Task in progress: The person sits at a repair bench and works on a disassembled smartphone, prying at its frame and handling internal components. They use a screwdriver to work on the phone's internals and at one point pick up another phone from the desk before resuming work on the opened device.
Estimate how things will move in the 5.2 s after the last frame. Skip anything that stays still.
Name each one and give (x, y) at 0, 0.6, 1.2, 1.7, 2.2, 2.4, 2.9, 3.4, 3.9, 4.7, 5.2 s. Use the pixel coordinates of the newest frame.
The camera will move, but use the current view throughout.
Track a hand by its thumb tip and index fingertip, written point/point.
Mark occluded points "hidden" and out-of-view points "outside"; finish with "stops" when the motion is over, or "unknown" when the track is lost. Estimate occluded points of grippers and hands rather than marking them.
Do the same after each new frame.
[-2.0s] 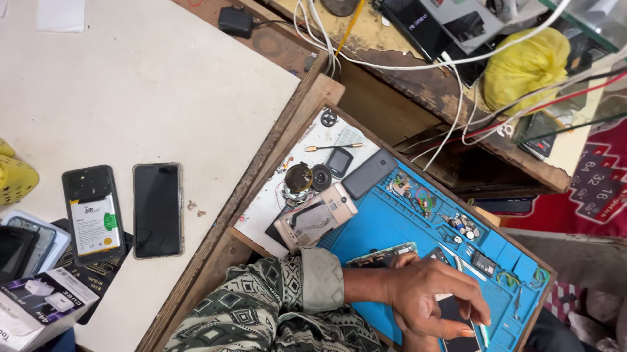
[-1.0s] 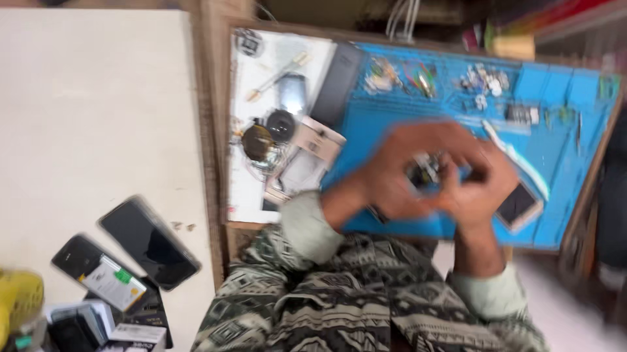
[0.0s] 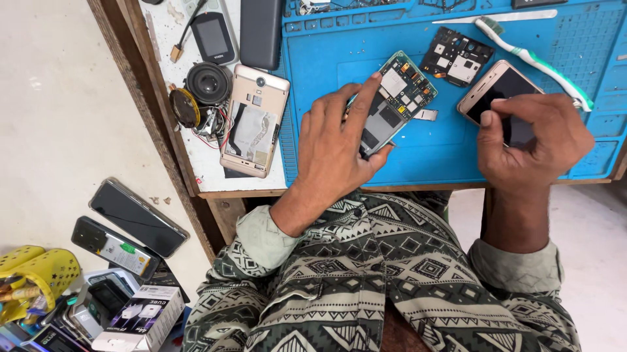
opened smartphone with green frame and exposed circuit board: (389, 106) (247, 84) (324, 111) (352, 88) (369, 66) (365, 65) (364, 68) (363, 71) (358, 71) (365, 72) (362, 73)
black plastic motherboard cover: (457, 57) (457, 57) (457, 57) (458, 54) (453, 70) (453, 66) (439, 57) (393, 65) (387, 64) (392, 75) (380, 73)
left hand: (387, 149)/(373, 77) (282, 132)/(184, 75) (342, 156)/(304, 74) (352, 109)/(328, 63) (360, 87)/(324, 18) (357, 87)/(317, 13) (364, 96)/(354, 50) (370, 94)/(361, 83) (365, 88)/(357, 83) (356, 84)/(364, 89) (362, 85)/(359, 91)
right hand: (490, 111)/(502, 107) (419, 124)/(428, 113) (467, 98)/(494, 55) (470, 92)/(494, 45) (467, 84)/(489, 54) (466, 63)/(482, 45) (458, 59)/(465, 37) (417, 77)/(426, 52) (407, 72)/(418, 51) (410, 69)/(410, 49) (381, 99)/(397, 58)

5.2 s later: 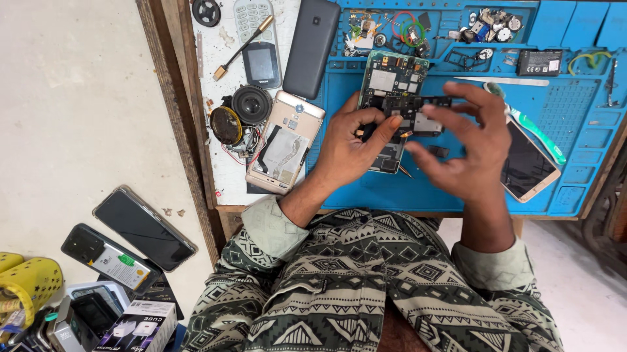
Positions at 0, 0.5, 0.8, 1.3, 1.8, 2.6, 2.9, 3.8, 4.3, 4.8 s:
opened smartphone with green frame and exposed circuit board: (388, 110) (390, 110) (387, 110) (386, 108) (380, 109) (390, 120) (382, 125) (397, 123) stops
black plastic motherboard cover: (416, 115) (415, 115) (414, 113) (413, 109) (413, 114) (498, 156) (485, 151) (446, 142) stops
left hand: (400, 124)/(392, 127) (399, 124)/(393, 126) (398, 124)/(391, 129) (396, 122)/(390, 127) (383, 120)/(376, 125) (391, 121)/(353, 58) (386, 122)/(363, 64) (395, 124)/(375, 84) stops
right hand: (412, 137)/(433, 106) (397, 141)/(420, 114) (396, 139)/(414, 124) (408, 129)/(416, 128) (415, 135)/(422, 129) (487, 149)/(487, 142) (487, 156)/(490, 152) (422, 118)/(426, 110) (454, 104)/(462, 100) (472, 104)/(474, 96)

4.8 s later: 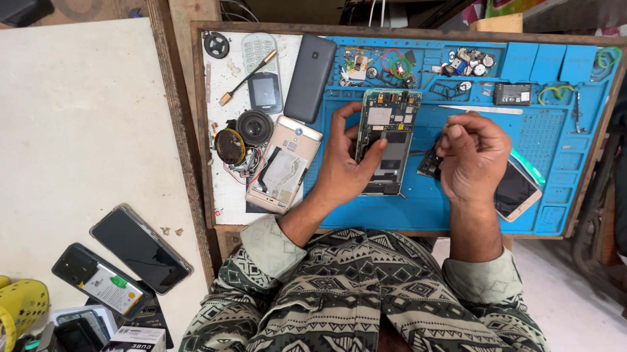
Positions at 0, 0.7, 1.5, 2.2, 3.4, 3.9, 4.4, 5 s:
left hand: (385, 143)/(366, 107) (384, 143)/(359, 89) (383, 148)/(366, 108) (391, 158)/(382, 131) (387, 149)/(374, 120) (387, 146)/(373, 121) stops
right hand: (456, 127)/(457, 121) (446, 125)/(446, 119) (402, 138)/(421, 123) (404, 146)/(437, 142) (398, 134)/(419, 104) (395, 130)/(411, 101) stops

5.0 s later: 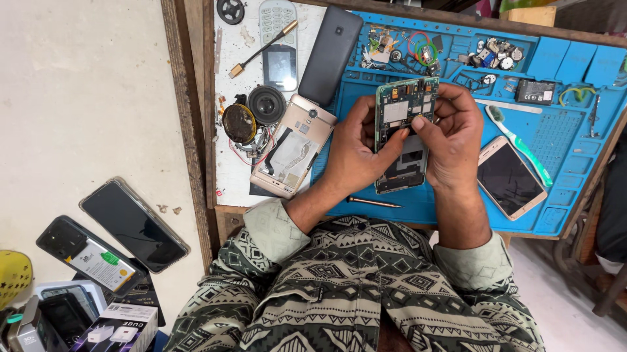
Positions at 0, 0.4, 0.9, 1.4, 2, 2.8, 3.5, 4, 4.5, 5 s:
opened smartphone with green frame and exposed circuit board: (404, 133) (401, 134) (391, 125) (395, 129) (400, 134) (402, 141) (405, 142) (403, 142) (406, 147) (412, 145)
black plastic motherboard cover: (456, 153) (456, 153) (456, 153) (468, 146) (475, 125) (428, 128) (428, 127) (430, 129) (464, 121) (426, 122)
left hand: (405, 134)/(394, 106) (402, 134)/(391, 104) (391, 121)/(377, 93) (394, 125)/(383, 95) (402, 130)/(389, 86) (411, 140)/(395, 141) (412, 141)/(395, 144) (410, 136)/(393, 142) (418, 150)/(407, 144) (399, 150)/(398, 89)
right hand: (417, 117)/(432, 89) (418, 119)/(437, 90) (454, 156)/(491, 122) (468, 168)/(480, 150) (494, 135)/(507, 107) (427, 141)/(452, 108) (428, 141)/(454, 112) (432, 157)/(462, 110) (451, 143)/(482, 106) (428, 141)/(459, 107)

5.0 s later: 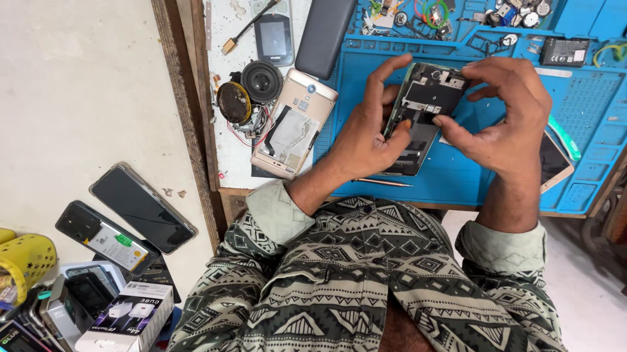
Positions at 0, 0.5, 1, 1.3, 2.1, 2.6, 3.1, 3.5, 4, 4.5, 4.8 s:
opened smartphone with green frame and exposed circuit board: (418, 119) (420, 122) (417, 123) (417, 124) (412, 129) (424, 135) (410, 138) (407, 138) (404, 139) stops
black plastic motherboard cover: (433, 92) (431, 94) (431, 96) (430, 97) (428, 105) (435, 121) (422, 115) (418, 110) (413, 103) stops
left hand: (404, 125)/(401, 56) (421, 123)/(408, 60) (407, 105)/(414, 81) (408, 102)/(414, 80) (408, 102)/(411, 88) (413, 121)/(417, 104) (416, 120)/(411, 104) (412, 110)/(409, 98) (407, 102)/(405, 95) stops
right hand: (437, 114)/(472, 73) (438, 115)/(465, 74) (436, 116)/(464, 76) (435, 118)/(463, 77) (440, 123)/(462, 91) (461, 120)/(466, 108) (448, 111)/(452, 103) (435, 97)/(438, 89) (425, 95)/(429, 83) (416, 115)/(426, 76) (413, 117)/(426, 78)

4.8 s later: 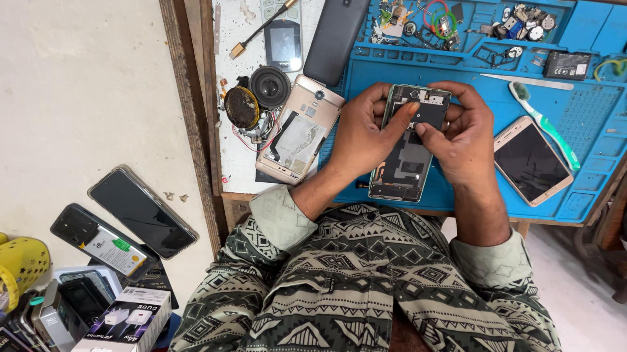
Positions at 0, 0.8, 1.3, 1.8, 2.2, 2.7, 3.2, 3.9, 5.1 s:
opened smartphone with green frame and exposed circuit board: (409, 143) (408, 144) (408, 142) (418, 137) (424, 138) (434, 138) (436, 137) (436, 134) (437, 154)
black plastic motherboard cover: (418, 109) (418, 108) (417, 107) (427, 106) (432, 106) (442, 102) (445, 103) (447, 103) (465, 132)
left hand: (415, 108)/(409, 101) (413, 107)/(410, 101) (413, 107)/(408, 100) (420, 113)/(417, 99) (418, 117)/(422, 102) (425, 135)/(427, 87) (408, 123)/(426, 87) (417, 130)/(414, 133) (428, 157)/(432, 145)
right hand: (419, 126)/(433, 87) (437, 126)/(442, 81) (431, 127)/(442, 84) (450, 121)/(456, 80) (453, 120)/(461, 83) (460, 114)/(465, 80) (464, 111)/(476, 75) (468, 116)/(488, 85) (464, 132)/(484, 92)

